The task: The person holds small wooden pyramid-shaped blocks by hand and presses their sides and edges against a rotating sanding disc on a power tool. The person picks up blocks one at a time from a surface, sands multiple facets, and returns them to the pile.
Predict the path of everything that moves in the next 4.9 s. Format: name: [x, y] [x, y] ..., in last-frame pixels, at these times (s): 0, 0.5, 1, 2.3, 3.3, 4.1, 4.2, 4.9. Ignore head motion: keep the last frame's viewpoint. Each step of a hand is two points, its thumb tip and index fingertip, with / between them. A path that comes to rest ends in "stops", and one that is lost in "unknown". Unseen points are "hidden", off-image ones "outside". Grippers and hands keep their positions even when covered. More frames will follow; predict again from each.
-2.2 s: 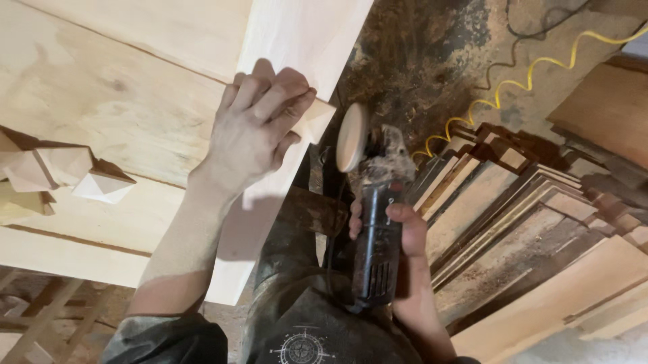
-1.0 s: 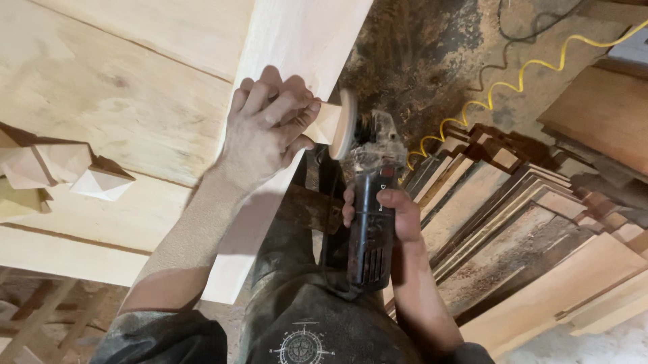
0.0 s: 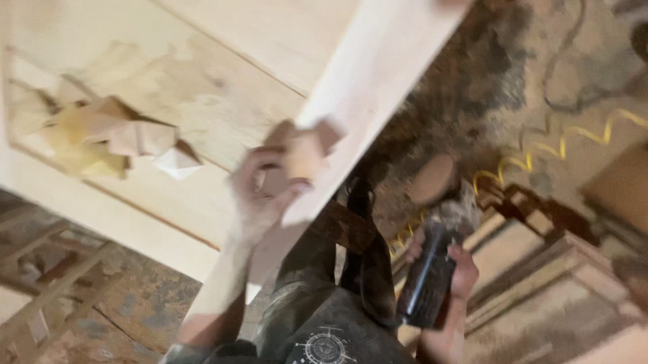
angle grinder with sanding disc: [439, 243] [452, 247] [445, 253] [437, 197] [425, 201] [422, 196] [411, 188] [445, 211]
wooden pyramid block: [305, 158] [192, 142] stops
wooden pyramid block: hidden hidden hidden [386, 136] [383, 138] [379, 133] [373, 130] [365, 132]
left hand: [294, 182]/[284, 160] [259, 61]/[244, 38] unknown
right hand: [454, 251]/[437, 227] [462, 258]/[438, 237] [455, 271]/[430, 247] [408, 219]/[444, 187] [397, 217]/[439, 192] [397, 218]/[443, 190] [391, 216]/[436, 186] [415, 224]/[439, 202]

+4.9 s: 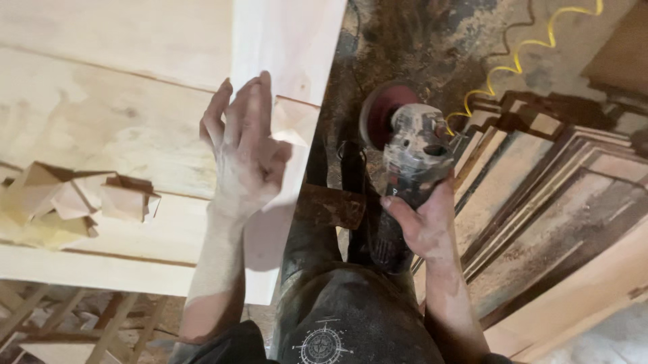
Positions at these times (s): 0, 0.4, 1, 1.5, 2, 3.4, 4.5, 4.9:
angle grinder with sanding disc: [411, 174] [408, 167] [376, 157] [376, 156] [371, 161] [398, 162] [374, 161] [376, 160]
left hand: [285, 144]/[261, 90] [312, 146]/[284, 106] [313, 146]/[291, 108] [311, 145]/[291, 106] [312, 146]/[290, 108] [310, 141]/[268, 116] [307, 148]/[292, 111] [307, 148]/[292, 111]
right hand: [385, 199]/[402, 165] [387, 198]/[404, 157] [363, 194]/[389, 144] [362, 195]/[379, 157] [354, 197]/[368, 166] [377, 193]/[400, 151] [356, 195]/[384, 152] [358, 198]/[374, 159]

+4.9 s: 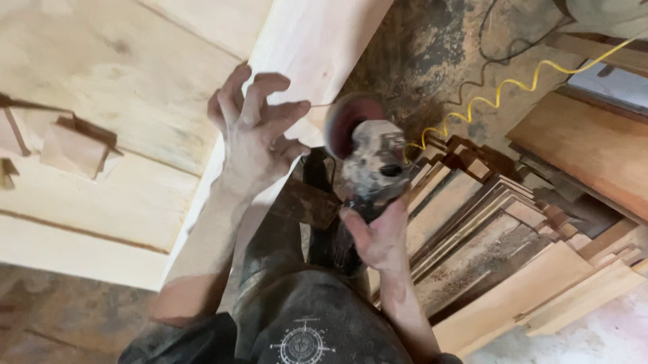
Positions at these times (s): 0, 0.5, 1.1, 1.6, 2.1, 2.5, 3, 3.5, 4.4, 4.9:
angle grinder with sanding disc: [372, 179] [392, 186] [380, 185] [377, 188] [377, 185] [360, 181] [380, 205] [358, 212] [352, 205] [378, 200]
left hand: [308, 153]/[307, 114] [277, 135]/[302, 97] [302, 162]/[300, 120] [301, 160]/[302, 120] [302, 158]/[302, 118] [296, 157]/[301, 116] [289, 154]/[301, 113] [288, 152]/[301, 120] [288, 153]/[300, 116] [290, 142]/[294, 98]
right hand: [347, 212]/[369, 178] [365, 208]/[397, 176] [355, 215]/[390, 172] [354, 215]/[381, 179] [354, 211]/[378, 176] [340, 212]/[372, 172] [374, 224]/[362, 196] [365, 223]/[341, 201] [355, 214]/[335, 197] [384, 210]/[363, 195]

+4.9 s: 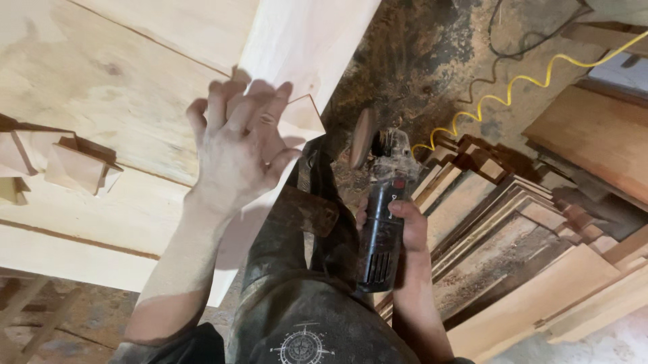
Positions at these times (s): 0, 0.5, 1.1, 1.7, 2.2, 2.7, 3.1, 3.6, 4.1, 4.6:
angle grinder with sanding disc: [386, 198] [365, 208] [363, 208] [363, 207] [385, 201] [362, 210] [362, 210] [361, 200] [385, 196] [365, 208]
wooden pyramid block: [301, 120] [317, 141] [316, 142] [313, 138] [302, 135] [310, 144] [311, 146] [311, 143] [302, 138] [298, 139]
left hand: [291, 142]/[290, 98] [289, 163]/[307, 136] [288, 166]/[306, 136] [286, 155]/[306, 131] [308, 158]/[286, 109] [297, 171]/[306, 137] [299, 173]/[309, 138] [297, 168]/[309, 135] [305, 173]/[308, 136] [296, 166]/[286, 125]
right hand: [391, 207]/[371, 194] [372, 219]/[355, 202] [369, 219]/[353, 202] [368, 214]/[349, 203] [386, 212]/[373, 190] [368, 220]/[349, 203] [367, 220]/[349, 206] [368, 212]/[345, 195] [388, 207]/[374, 186] [371, 220]/[357, 204]

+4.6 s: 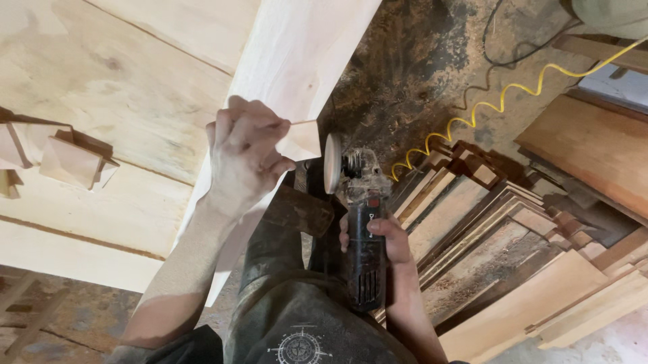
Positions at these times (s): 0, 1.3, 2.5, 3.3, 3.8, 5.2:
angle grinder with sanding disc: [364, 212] [363, 205] [474, 258] [468, 255] [464, 213] [452, 198]
wooden pyramid block: [301, 141] [308, 151] outside outside outside [40, 190]
left hand: [297, 168]/[290, 125] [292, 176]/[299, 139] outside outside outside outside
right hand: [370, 226]/[355, 208] [368, 221]/[349, 206] [493, 280]/[453, 237] [492, 287]/[455, 229] [485, 242]/[445, 193] [456, 231]/[423, 195]

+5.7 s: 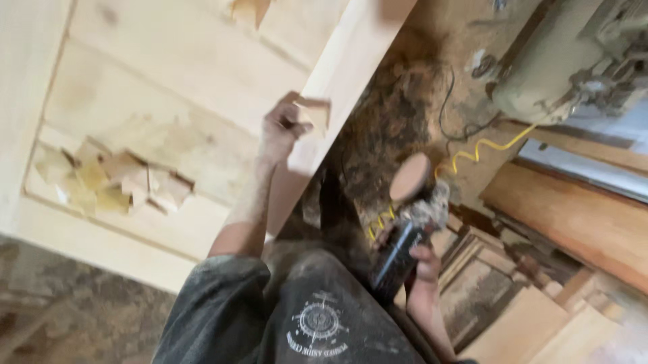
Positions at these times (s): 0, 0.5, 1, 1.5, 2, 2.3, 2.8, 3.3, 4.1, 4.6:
angle grinder with sanding disc: [411, 229] [382, 243] [371, 208] [358, 198] [360, 200] [357, 198] [353, 199] [369, 207] [365, 207] [359, 209]
wooden pyramid block: [312, 117] [315, 148] [320, 159] [325, 158] [331, 159] [331, 158] [330, 157] [323, 153] [328, 169] [329, 169]
left hand: [310, 121]/[302, 110] [313, 158]/[317, 133] [321, 178]/[322, 142] [318, 171]/[324, 144] [322, 173]/[326, 144] [322, 173]/[328, 146] [325, 171]/[330, 145] [311, 155]/[324, 134] [320, 185]/[322, 155] [323, 186]/[320, 159]
right hand: [414, 253]/[393, 227] [370, 268]/[371, 240] [351, 232]/[371, 210] [340, 219]/[360, 197] [340, 215]/[359, 198] [336, 217]/[352, 201] [334, 213]/[356, 196] [349, 220]/[369, 205] [346, 226]/[363, 204] [340, 225]/[365, 206]

